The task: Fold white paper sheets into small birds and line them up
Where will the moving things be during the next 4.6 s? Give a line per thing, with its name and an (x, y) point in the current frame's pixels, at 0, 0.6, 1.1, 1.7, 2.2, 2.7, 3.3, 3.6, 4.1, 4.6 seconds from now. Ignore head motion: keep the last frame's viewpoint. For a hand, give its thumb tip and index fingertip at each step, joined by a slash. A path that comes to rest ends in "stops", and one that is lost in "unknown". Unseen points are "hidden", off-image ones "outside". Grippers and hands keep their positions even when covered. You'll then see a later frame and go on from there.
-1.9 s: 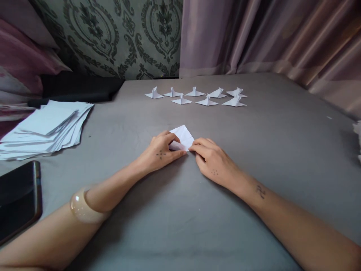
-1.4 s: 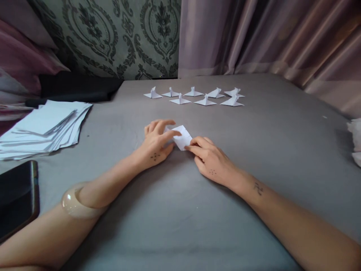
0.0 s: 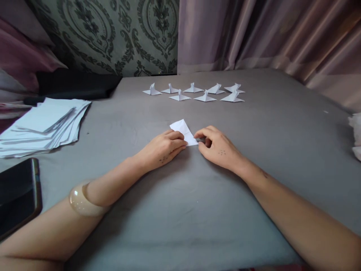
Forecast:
white folded origami paper: (184, 132) (187, 137) (187, 138) (189, 131) (186, 125) (182, 129) (187, 128) (180, 127) (174, 138) (169, 134)
left hand: (184, 147)/(189, 147) (187, 137)/(186, 137) (182, 128)/(181, 129) (178, 128)/(176, 130) (173, 130)/(174, 127) (176, 125)/(173, 130) (167, 118)/(166, 118) (172, 122)/(165, 118) (164, 129)/(165, 114) (161, 128)/(166, 113)
right hand: (202, 144)/(195, 141) (194, 134)/(191, 137) (188, 141)/(187, 143) (197, 131)/(199, 124) (201, 134)/(196, 132) (203, 140)/(192, 142) (192, 142)/(187, 144) (185, 141)/(178, 135) (204, 135)/(197, 129) (193, 148)/(182, 148)

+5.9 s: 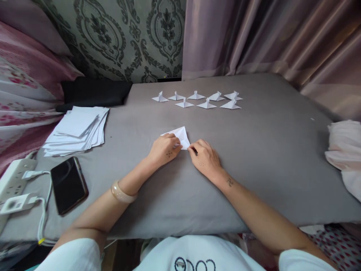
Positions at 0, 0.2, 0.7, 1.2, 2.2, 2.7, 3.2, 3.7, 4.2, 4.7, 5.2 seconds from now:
left hand: (180, 146)/(180, 147) (181, 145)/(180, 147) (180, 146)/(179, 146) (178, 149)/(177, 143) (179, 147)/(181, 148) (174, 150)/(189, 151) (176, 143)/(181, 136) (174, 146)/(179, 150) (182, 147)/(178, 150) (183, 145)/(181, 142) (172, 145)/(179, 146)
right hand: (190, 148)/(189, 150) (191, 148)/(190, 150) (198, 148)/(195, 147) (193, 153)/(184, 154) (189, 155)/(183, 152) (196, 152)/(188, 152) (190, 147)/(191, 150) (197, 146)/(191, 147) (194, 148)/(193, 150) (194, 147)/(190, 147) (195, 151)/(186, 151)

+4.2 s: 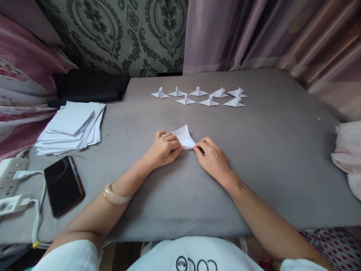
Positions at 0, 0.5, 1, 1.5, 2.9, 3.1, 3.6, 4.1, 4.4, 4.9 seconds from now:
left hand: (183, 147)/(179, 150) (184, 145)/(182, 142) (173, 144)/(180, 145) (183, 145)/(180, 140) (181, 142)/(183, 127) (180, 142)/(187, 134) (184, 149)/(182, 150) (188, 143)/(182, 147) (188, 143)/(183, 145) (187, 144)/(183, 144)
right hand: (196, 148)/(195, 149) (195, 147)/(192, 147) (197, 151)/(187, 151) (196, 152)/(187, 150) (196, 147)/(192, 143) (200, 142)/(192, 142) (198, 148)/(195, 149) (196, 145)/(196, 147) (197, 145)/(197, 145) (199, 151)/(191, 154)

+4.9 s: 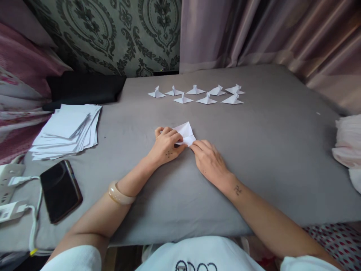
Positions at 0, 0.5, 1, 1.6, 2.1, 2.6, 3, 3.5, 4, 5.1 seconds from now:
white folded origami paper: (186, 134) (185, 135) (185, 135) (188, 136) (189, 136) (188, 135) (190, 141) (185, 133) (187, 135) (191, 139)
left hand: (186, 144)/(181, 144) (180, 146)/(181, 142) (179, 140)/(179, 138) (183, 150)/(188, 148) (191, 156)/(195, 148) (185, 144)/(188, 139) (186, 144)/(189, 141) (174, 127)/(174, 131) (179, 132)/(180, 134) (188, 141)/(187, 138)
right hand: (198, 150)/(190, 153) (198, 153)/(189, 152) (198, 152)/(185, 147) (203, 150)/(195, 150) (206, 145)/(201, 143) (195, 146)/(195, 147) (197, 143)/(196, 146) (208, 133)/(208, 132) (193, 143)/(197, 136) (201, 139)/(198, 138)

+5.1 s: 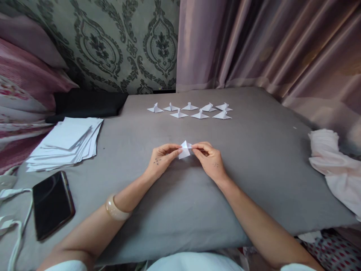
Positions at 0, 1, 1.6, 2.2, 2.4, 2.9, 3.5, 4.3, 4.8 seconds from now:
white folded origami paper: (186, 150) (184, 156) (186, 158) (186, 152) (188, 154) (189, 159) (185, 153) (185, 148) (185, 151)
left hand: (182, 151)/(182, 149) (185, 153)/(180, 154) (187, 156)/(183, 156) (183, 152)/(178, 152) (188, 159)/(185, 157) (190, 160)/(190, 162) (187, 155)/(188, 159) (175, 150)/(181, 146) (180, 153)/(184, 149)
right hand: (194, 149)/(191, 148) (190, 153)/(189, 150) (190, 153)/(191, 148) (185, 154)/(186, 151) (188, 152)/(189, 150) (188, 153)/(188, 154) (187, 155)/(186, 154) (190, 150)/(188, 153) (191, 154)/(187, 150)

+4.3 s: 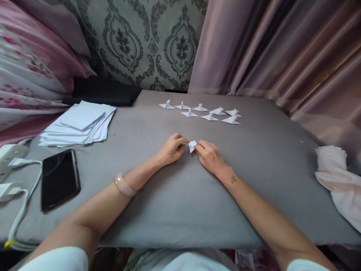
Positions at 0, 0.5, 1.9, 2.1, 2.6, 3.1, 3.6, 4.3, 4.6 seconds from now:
right hand: (197, 149)/(194, 152) (198, 152)/(194, 148) (198, 148)/(195, 149) (199, 146)/(196, 149) (199, 146)/(197, 149) (198, 146)/(197, 149) (197, 146)/(199, 148) (203, 152)/(194, 149) (204, 152)/(196, 150)

